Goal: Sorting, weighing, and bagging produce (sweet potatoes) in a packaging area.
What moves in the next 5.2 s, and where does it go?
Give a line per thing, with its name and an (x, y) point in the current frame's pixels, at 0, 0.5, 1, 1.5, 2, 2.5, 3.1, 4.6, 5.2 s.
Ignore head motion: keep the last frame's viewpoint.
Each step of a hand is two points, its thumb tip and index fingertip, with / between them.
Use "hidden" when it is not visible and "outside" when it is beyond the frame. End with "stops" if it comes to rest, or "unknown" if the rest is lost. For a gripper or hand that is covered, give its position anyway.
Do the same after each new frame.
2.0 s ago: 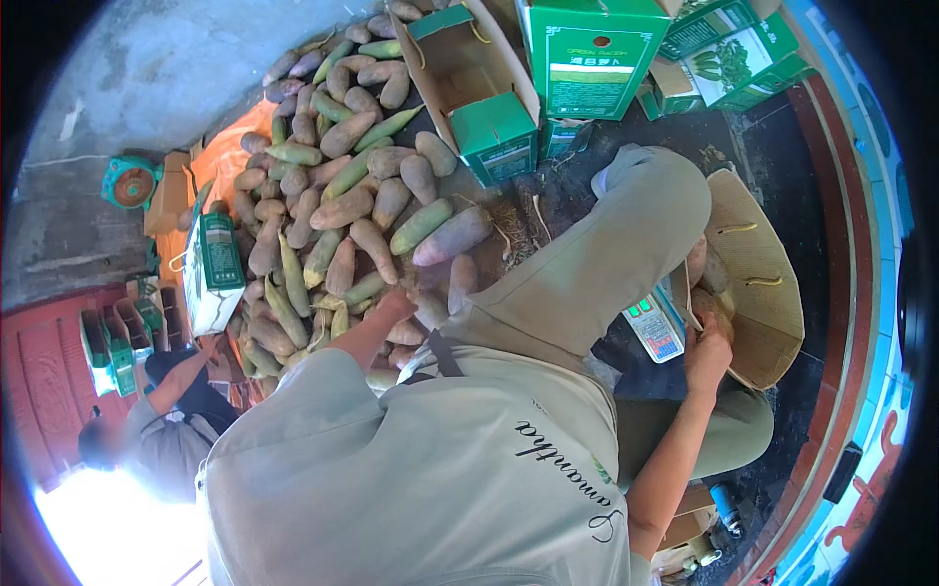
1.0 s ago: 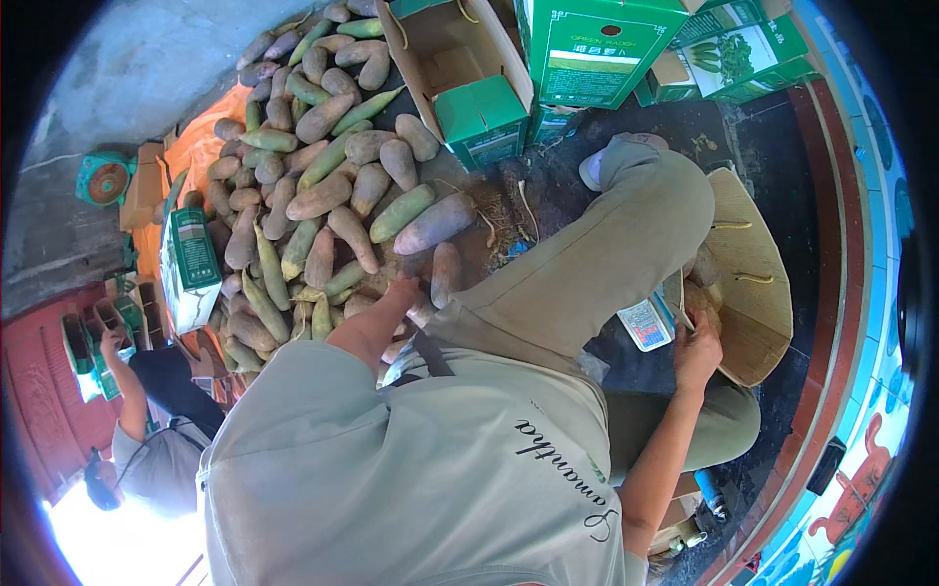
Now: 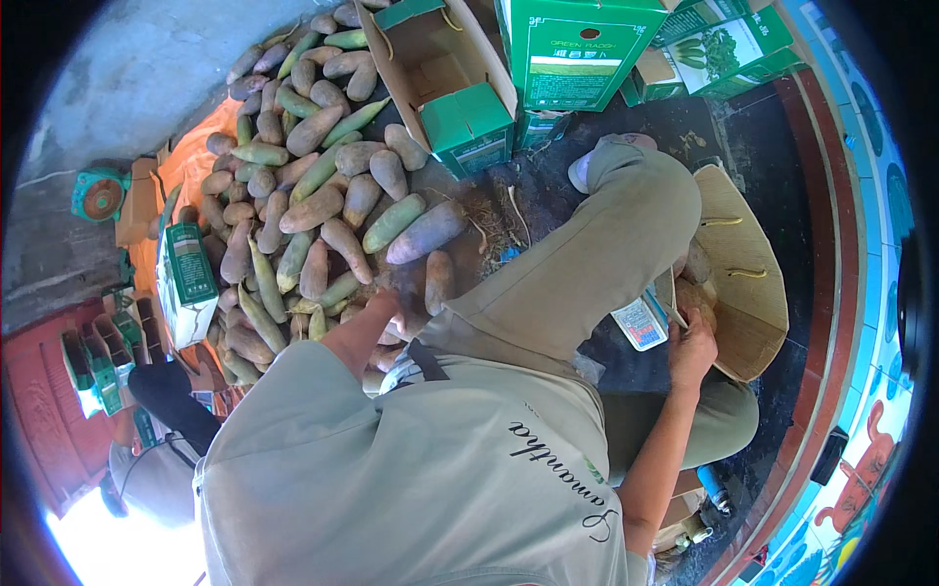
open cardboard produce box with yellow handles: (731, 274) (727, 278) (732, 285) (735, 293) (737, 295) (740, 294) (737, 284) (730, 272) (738, 284)
tan sweet potato: (403, 318) (394, 313) (385, 286) (510, 89) (703, 249) (715, 269) stops
brown sweet potato: (439, 281) (439, 281) (439, 281) (439, 281) (439, 281) (439, 281) (439, 281) (441, 269) (433, 255)
left hand: (396, 331)/(395, 302) (398, 341)/(406, 310) (399, 315)/(393, 284) (532, 163)/(498, 98) (742, 282)/(746, 234) (567, 140)/(573, 116) (426, 277)/(417, 257) (441, 295)/(442, 270) (434, 270)/(430, 244)
right hand: (680, 324)/(689, 312) (676, 322)/(685, 313) (666, 317)/(677, 311) (662, 310)/(671, 308) (661, 309)/(669, 306) (659, 308)/(669, 306) (665, 317)/(676, 310) stops

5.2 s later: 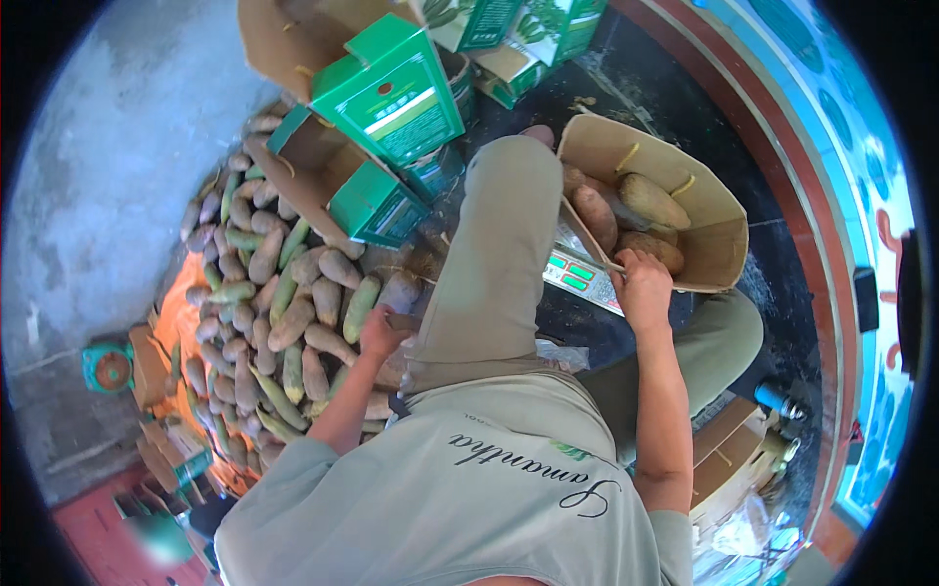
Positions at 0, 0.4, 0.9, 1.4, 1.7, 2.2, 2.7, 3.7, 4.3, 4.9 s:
open cardboard produce box with yellow handles: (651, 205) (663, 211) (679, 224) (667, 216) (675, 222) (658, 229) (658, 229) (654, 199) (661, 198) (655, 215)
brown sweet potato: (402, 322) (394, 162) (640, 171) (639, 233) stops
left hand: (408, 335)/(395, 314) (405, 194)/(358, 161) (682, 204)/(673, 108) (567, 177)/(565, 119) (562, 182)/(564, 132) (570, 180)/(569, 131) (584, 185)/(588, 141) (554, 177)/(557, 139) (617, 258)/(624, 242) (624, 250)/(625, 245)
right hand: (618, 275)/(625, 262) (612, 270)/(622, 265) (617, 265)/(616, 264) (605, 269)/(612, 266) (620, 271)/(633, 265) (692, 295)/(700, 293) (738, 305)/(746, 299) (644, 269)/(657, 269) (685, 187)/(697, 180) (679, 188)/(676, 184)

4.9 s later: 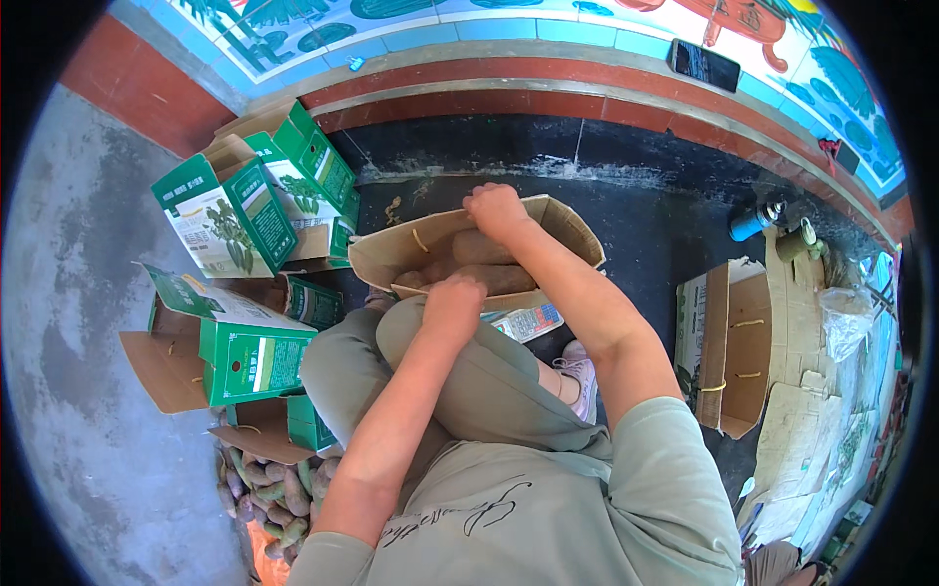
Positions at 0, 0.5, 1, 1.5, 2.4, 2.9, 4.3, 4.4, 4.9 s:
open cardboard produce box with yellow handles: (477, 256) (643, 316) (692, 403) stops
open cardboard produce box with yellow handles: (725, 346) (725, 346) (753, 344) (748, 312) (447, 237) (454, 245) (468, 260) (469, 260) (475, 251)
left hand: (480, 306)/(477, 301) (584, 321)/(581, 321) (618, 339)/(618, 336) (397, 315)/(389, 304) (355, 342)/(341, 338) (346, 343)/(331, 338) (375, 458)/(370, 458) (380, 461)/(373, 461) (413, 445)/(392, 439)
right hand: (482, 212)/(479, 211) (679, 294)/(687, 295) (735, 328)/(748, 326) (727, 308)/(738, 301) (485, 262)/(478, 252) (496, 281)/(494, 269) (527, 215)/(527, 206) (531, 207)/(532, 199) (567, 169)/(572, 163)

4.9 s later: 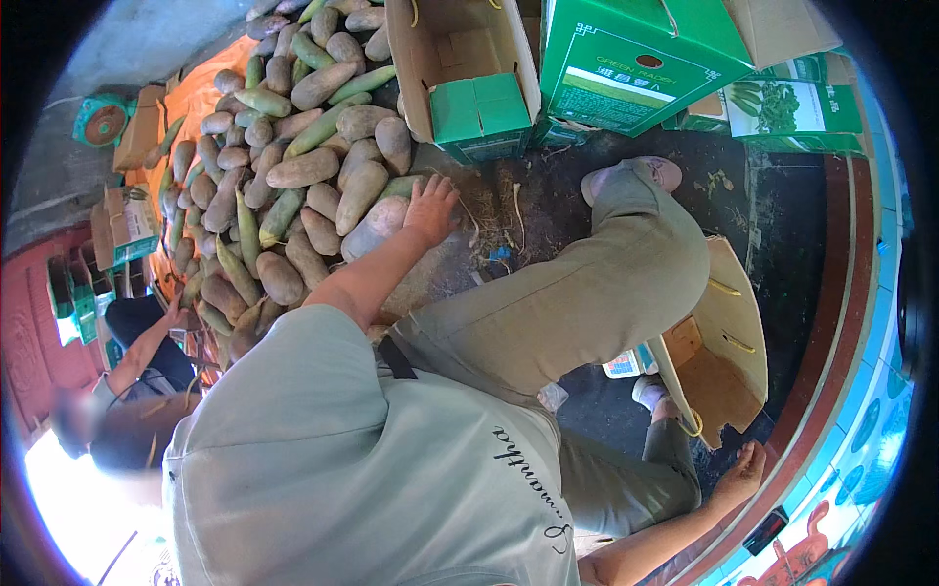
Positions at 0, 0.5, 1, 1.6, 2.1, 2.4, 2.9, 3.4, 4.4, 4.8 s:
open cardboard produce box with yellow handles: (714, 344) (714, 344) (712, 336) (708, 332) (709, 329) (709, 327) (699, 325) (709, 314) (716, 316) (719, 326)
large purplish sweet potato: (376, 227) (369, 250) (374, 250) (374, 255) (443, 200) (586, 193) (760, 386) (706, 345) hidden hidden
left hand: (456, 220)/(456, 191) (400, 215)/(401, 195) (385, 246)/(388, 211) (374, 264)/(379, 236) (408, 201)/(397, 173) (463, 173)/(472, 119) (755, 343)/(753, 287) (704, 337)/(697, 299) (726, 387)/(736, 376) (523, 175)/(532, 169)
right hand: (754, 445)/(756, 443) (754, 437)/(755, 435) (746, 436)/(747, 433) (736, 425)/(739, 422) (717, 402)/(721, 401) (695, 384)/(705, 385) (678, 365)/(685, 366) (681, 361)/(686, 361) (679, 364)/(689, 360) (678, 373)/(690, 370)

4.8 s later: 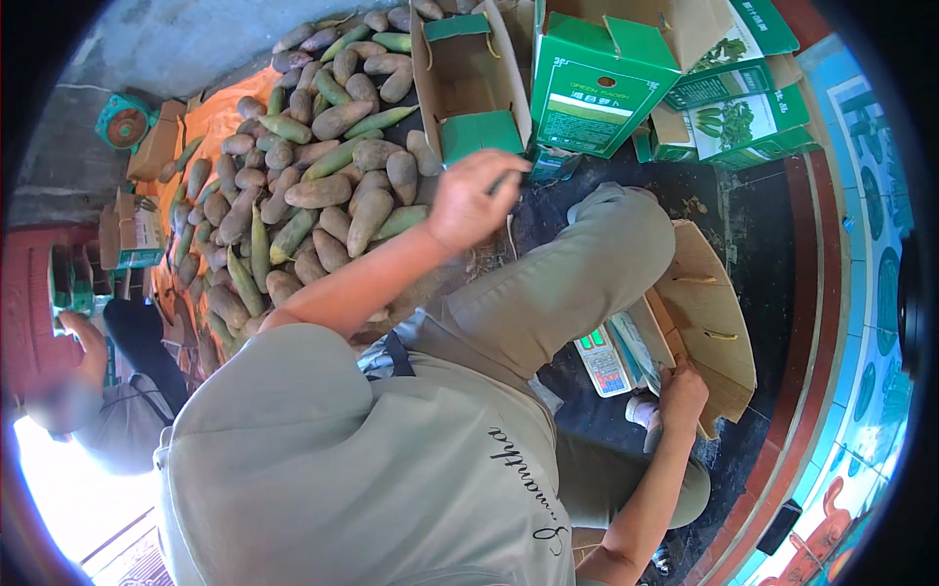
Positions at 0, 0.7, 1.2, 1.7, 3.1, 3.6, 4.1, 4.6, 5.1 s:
long brown sweet potato: (368, 220) (369, 218) (371, 238) (387, 270) (699, 337) hidden hidden hidden hidden
left hand: (519, 179)/(526, 173) (388, 217)/(383, 185) (390, 239)/(383, 210) (401, 274)/(387, 243) (699, 332)/(698, 296) (647, 245)/(661, 231) (451, 232)/(452, 220) (457, 266)/(472, 247) (442, 269)/(453, 249)
right hand: (667, 371)/(679, 367) (669, 374)/(677, 367) (669, 372)/(677, 363) (663, 367)/(670, 356) (657, 349)/(665, 345) (655, 354)/(664, 351) stops

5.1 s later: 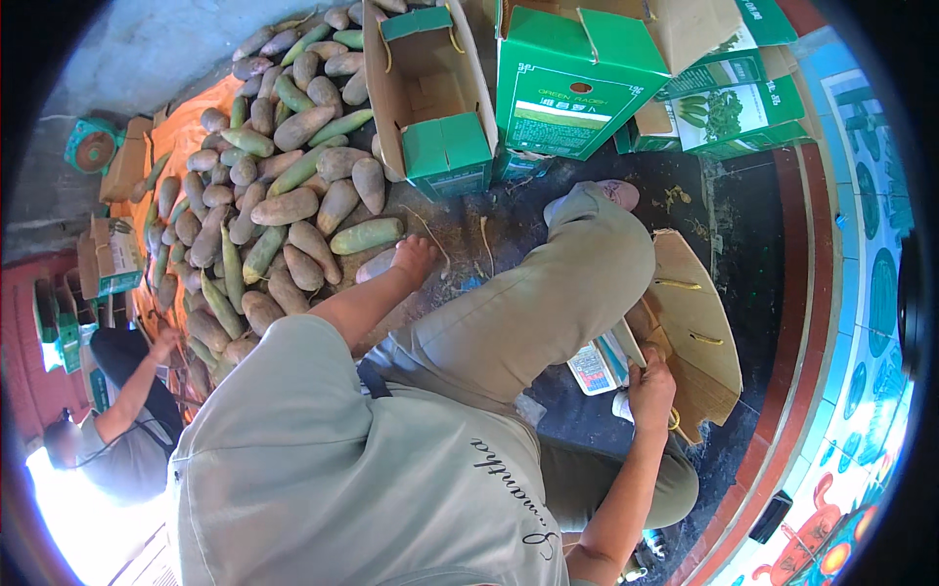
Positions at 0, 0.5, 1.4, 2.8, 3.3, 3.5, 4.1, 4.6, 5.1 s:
large purple sweet potato: (387, 265) (373, 234) (709, 332) (661, 322) stops
small brown sweet potato: hidden hidden hidden (267, 311) (267, 311) (267, 311) (261, 313) (266, 315) (277, 354)
left hand: (419, 276)/(429, 254) (384, 256)/(369, 220) (711, 337)/(722, 275) (386, 235)/(378, 225) (320, 269)/(311, 247) (314, 283)/(300, 253) (307, 298)/(291, 259) (308, 302)/(293, 267) (320, 332)/(316, 300)
right hand: (638, 364)/(644, 353) (631, 356)/(639, 348) (636, 345)/(637, 341) (636, 352)/(648, 344) stops

